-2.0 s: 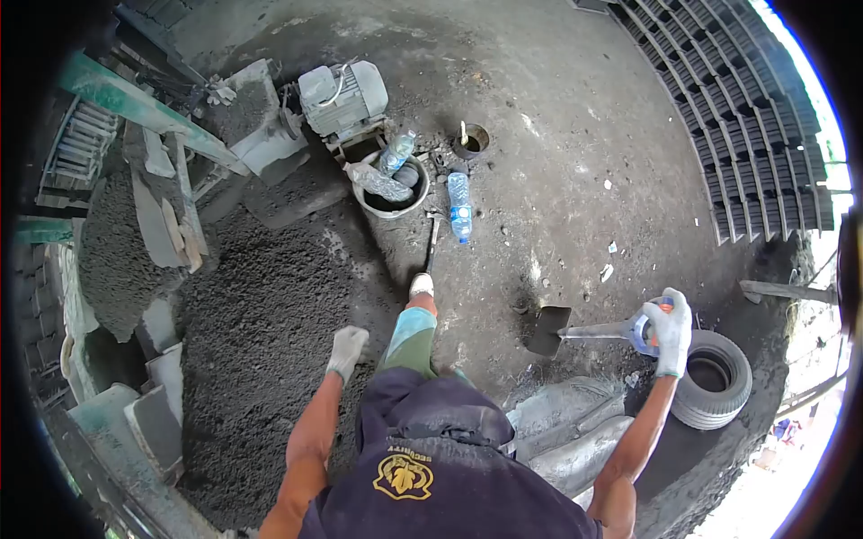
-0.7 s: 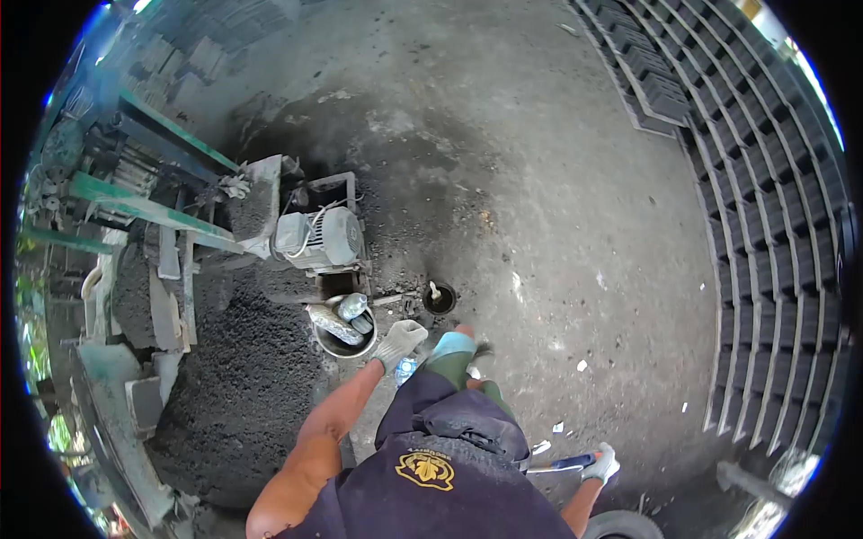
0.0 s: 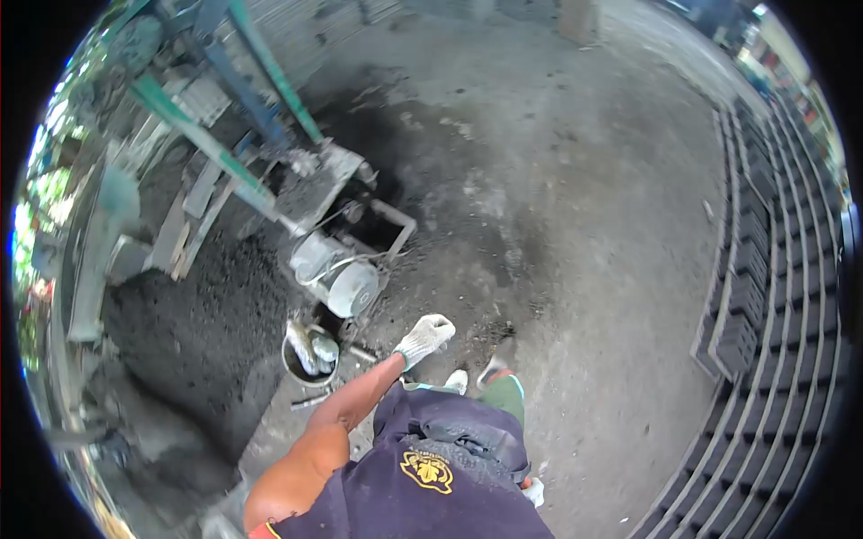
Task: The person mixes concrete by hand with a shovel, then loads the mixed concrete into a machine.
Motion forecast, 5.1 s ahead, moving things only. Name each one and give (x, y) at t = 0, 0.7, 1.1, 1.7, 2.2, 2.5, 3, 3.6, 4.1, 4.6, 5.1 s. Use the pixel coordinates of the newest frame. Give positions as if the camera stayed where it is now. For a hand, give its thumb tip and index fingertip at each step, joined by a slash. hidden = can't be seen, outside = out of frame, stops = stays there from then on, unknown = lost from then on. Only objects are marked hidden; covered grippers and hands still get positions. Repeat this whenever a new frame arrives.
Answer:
shovel with blue and orange grip: (481, 495) (438, 416) stops
cement-crusted plastic bottle: (302, 346) (302, 346) (302, 346) (286, 348) (293, 349) (327, 318) (391, 280) (377, 231) (433, 131) (467, 81) (458, 28)
perforated pink bottle cap: (290, 320) (290, 320) (290, 320) (282, 334) (274, 351) (311, 311) (375, 278) (344, 198) (426, 90) (457, 37) outside
left hand: (450, 331)/(450, 334) (352, 333)/(359, 341) (285, 308)/(280, 315) (280, 331)/(281, 335) (277, 348)/(271, 350) (314, 309)/(307, 310) (380, 279)/(370, 276) (351, 202)/(341, 192) (423, 149)/(409, 140) (488, 87)/(468, 80) (465, 30)/(451, 31)
right hand: (532, 477)/(531, 479) (571, 307)/(576, 301) (522, 292)/(530, 288) (453, 262)/(460, 259) (444, 249)/(449, 247) (475, 234)/(475, 233) (530, 244)/(531, 239) (373, 245)/(363, 211) (420, 130)/(432, 108) (462, 63)/(469, 54) (444, 19)/(453, 10)

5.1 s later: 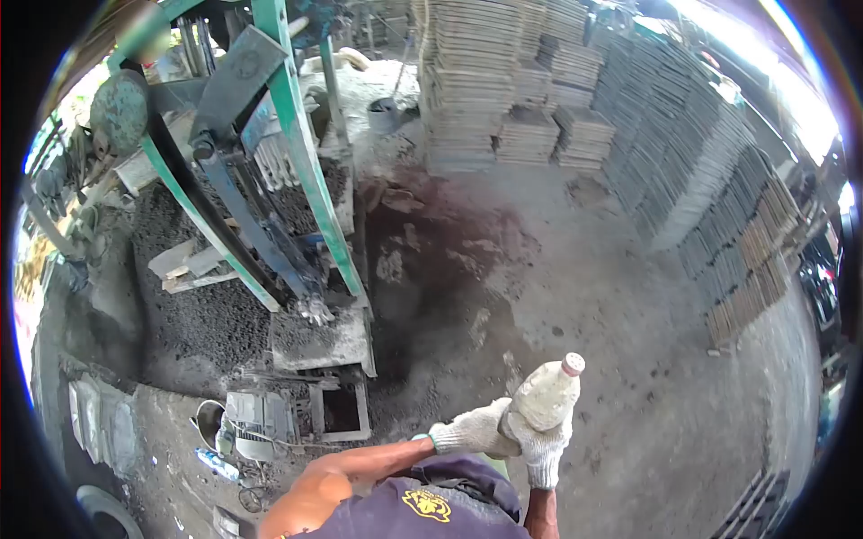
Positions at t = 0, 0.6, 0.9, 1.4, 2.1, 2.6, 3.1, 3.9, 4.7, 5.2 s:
cement-crusted plastic bottle: (543, 400) (544, 224) (508, 165) (465, 109) (417, 76) (387, 46) (366, 37) (346, 25) (303, 21) (275, 22)
perforated pink bottle cap: (573, 364) (551, 196) (515, 151) (473, 103) (422, 74) (398, 42) (374, 36) (353, 22) (305, 21) (274, 23)
left hand: (517, 449)/(517, 414) (531, 268)/(525, 251) (467, 218)/(461, 218) (409, 142)/(403, 145) (386, 107)/(384, 111) (345, 80)/(343, 84) (327, 78)/(326, 80) (318, 57)/(318, 60) (304, 52)/(305, 54) (275, 47)/(276, 50)
right hand: (507, 417)/(555, 390) (528, 238)/(549, 217) (499, 184)/(514, 168) (460, 121)/(473, 114) (414, 86)/(424, 80) (385, 54)/(396, 51) (366, 45)/(375, 40) (346, 32)/(352, 28) (305, 25)/(307, 23) (277, 25)/(277, 24)

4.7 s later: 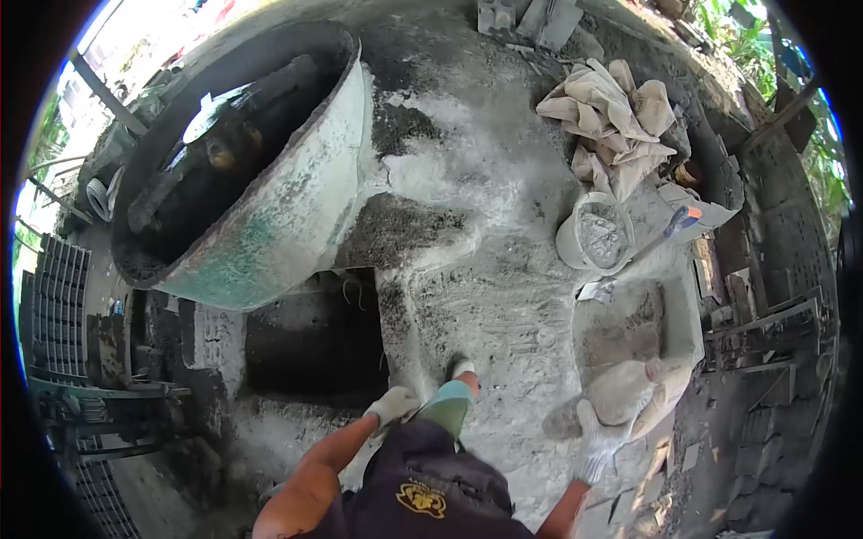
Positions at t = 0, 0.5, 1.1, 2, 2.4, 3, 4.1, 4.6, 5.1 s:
cement-crusted plastic bottle: (610, 398) (647, 161) outside outside outside outside outside outside outside
perforated pink bottle cap: (657, 368) (662, 136) outside outside outside outside outside outside hidden
left hand: (416, 404)/(412, 408) (440, 254)/(437, 263) (383, 9)/(384, 12) outside outside outside outside outside outside
right hand: (582, 406)/(633, 391) (625, 177)/(658, 164) outside outside outside outside outside outside outside

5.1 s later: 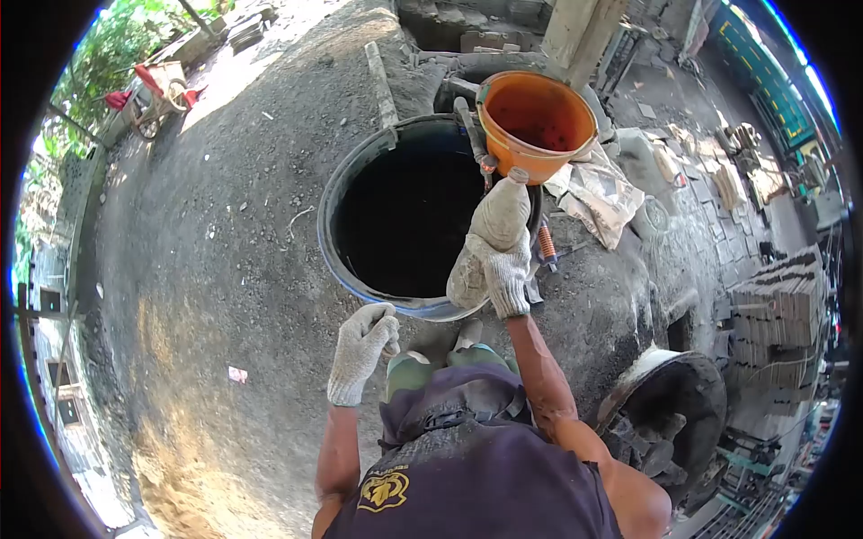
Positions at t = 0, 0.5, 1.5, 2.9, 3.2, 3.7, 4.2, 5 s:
cement-crusted plastic bottle: (494, 232) (471, 228) (467, 226) (476, 229) stops
left hand: (391, 318)/(395, 311) (380, 299)/(386, 299) (340, 279)/(344, 284) (349, 293)/(353, 301) stops
right hand: (477, 244)/(509, 226) (452, 228)/(483, 226) (452, 223)/(483, 230) (461, 229)/(493, 228) (461, 229)/(492, 228) (458, 224)/(488, 226) (461, 228)/(495, 230) (460, 226)/(497, 230)

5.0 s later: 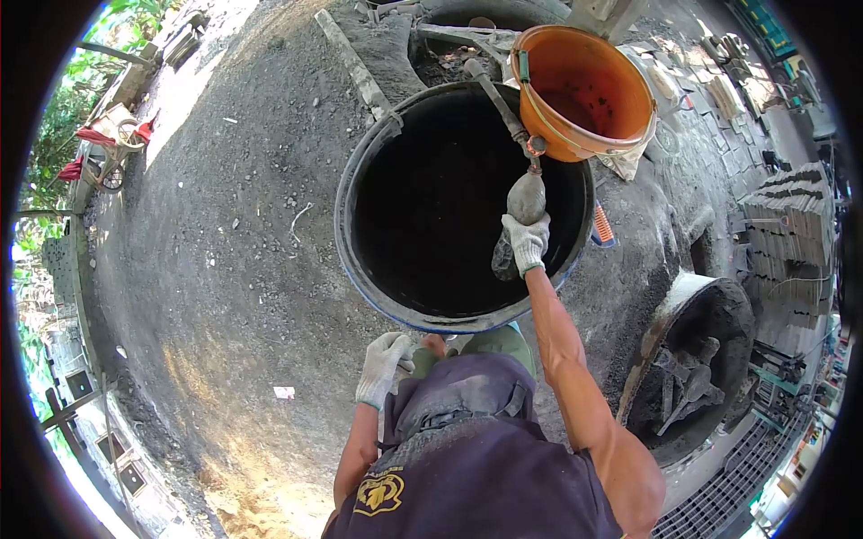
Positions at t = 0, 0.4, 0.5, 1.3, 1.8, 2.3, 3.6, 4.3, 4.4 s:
cement-crusted plastic bottle: (522, 216) (522, 217) (523, 217) (522, 216) (522, 216) (522, 217) (501, 231) (614, 259) (637, 274)
left hand: (405, 338)/(409, 339) (404, 338)/(408, 340) (403, 338)/(407, 340) (400, 339)/(404, 341) (401, 340)/(404, 342) (401, 340)/(405, 341) (397, 317)/(400, 310) (538, 175)/(534, 162) (545, 173)/(542, 165)
right hand: (505, 218)/(544, 212) (506, 218)/(543, 210) (505, 218)/(543, 210) (504, 217)/(543, 211) (504, 218)/(542, 212) (505, 218)/(541, 212) (485, 241)/(521, 224) (588, 269)/(629, 249) (609, 282)/(651, 262)

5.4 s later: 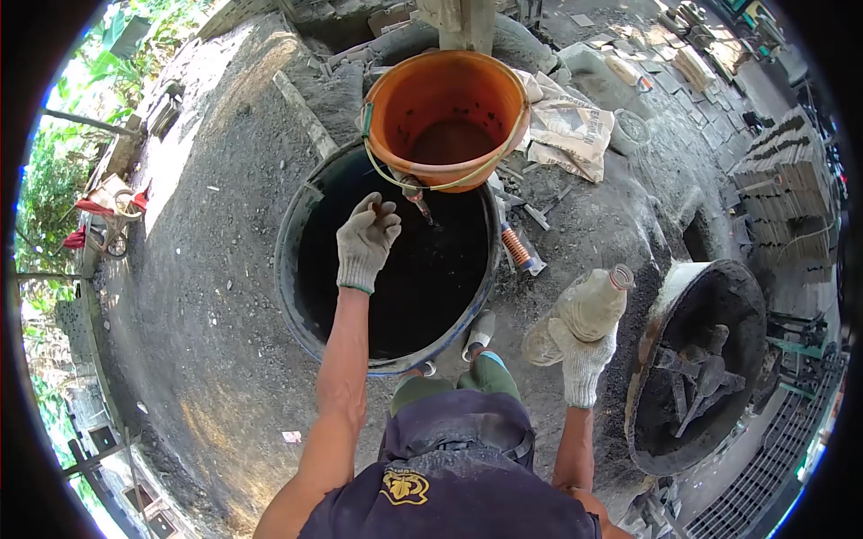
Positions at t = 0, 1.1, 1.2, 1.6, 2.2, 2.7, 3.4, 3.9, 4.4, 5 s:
cement-crusted plastic bottle: (583, 313) (584, 309) (588, 309) (594, 319) (581, 371) (602, 413) (680, 393) (715, 338) (752, 277) (780, 238)
perforated pink bottle cap: hidden hidden hidden hidden hidden hidden (727, 386) (755, 330) hidden hidden
left hand: (370, 212)/(378, 197) (424, 198)/(406, 193) (426, 195)/(411, 186) (419, 193)/(412, 185) (430, 217)/(434, 224) (609, 372)/(630, 352) (719, 400)/(735, 379) (751, 337)/(759, 328) (786, 271)/(789, 269) (807, 220)/(809, 225)
right hand: (554, 324)/(602, 299) (555, 319)/(601, 296) (558, 319)/(604, 295) (568, 328)/(609, 308) (549, 377)/(599, 360) (572, 419)/(623, 405) (658, 403)/(695, 386) (700, 346)/(726, 337) (744, 287)/(758, 274) (789, 238)/(780, 233)

